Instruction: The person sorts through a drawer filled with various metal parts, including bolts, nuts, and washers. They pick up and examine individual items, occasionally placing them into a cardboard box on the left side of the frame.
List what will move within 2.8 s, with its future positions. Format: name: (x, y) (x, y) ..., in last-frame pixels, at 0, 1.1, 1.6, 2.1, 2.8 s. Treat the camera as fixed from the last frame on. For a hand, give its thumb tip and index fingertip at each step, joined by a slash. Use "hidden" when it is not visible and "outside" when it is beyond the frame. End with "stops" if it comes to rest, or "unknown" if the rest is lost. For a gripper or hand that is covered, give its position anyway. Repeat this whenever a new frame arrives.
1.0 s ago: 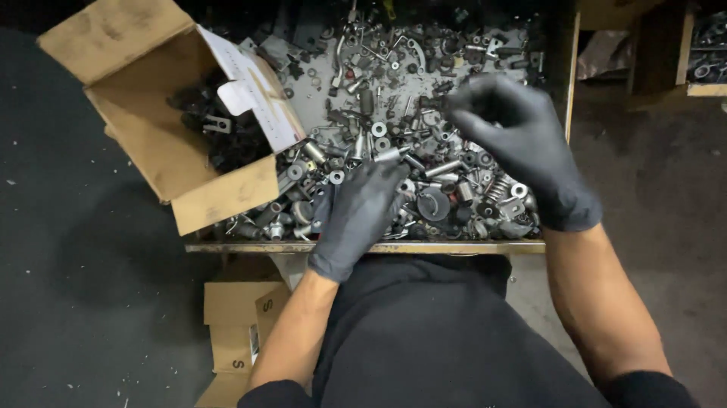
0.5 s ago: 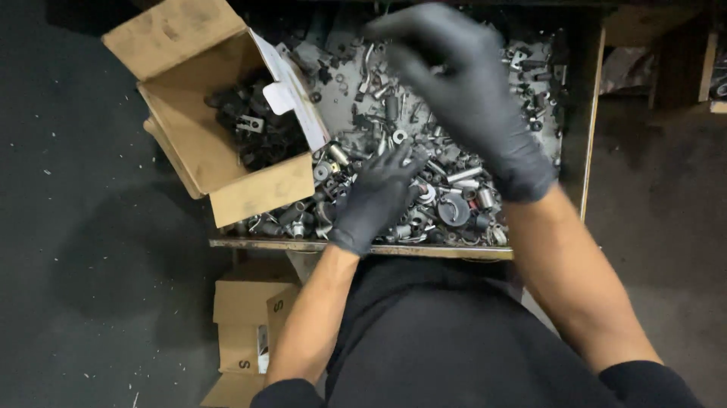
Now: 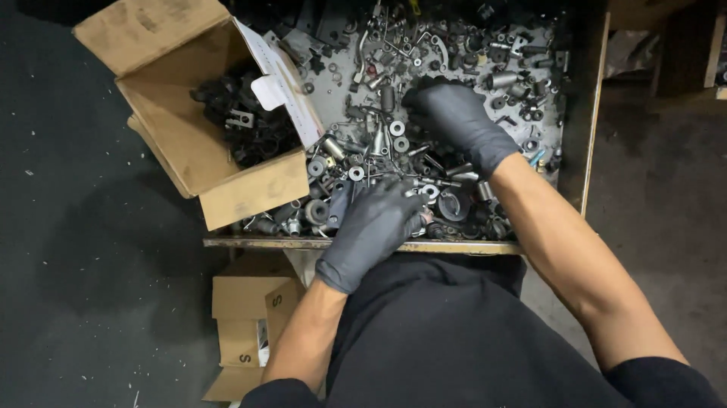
silver flat washer: (396, 128) (388, 149) hidden hidden hidden
left hand: (420, 215)/(427, 202) (391, 158)/(389, 133) (391, 162)/(391, 146) (402, 144)/(407, 135) (399, 129)/(420, 123)
right hand: (412, 119)/(407, 113) (487, 158)/(484, 142) (463, 185)/(462, 177) (458, 192)/(451, 181) (456, 187)/(449, 177)

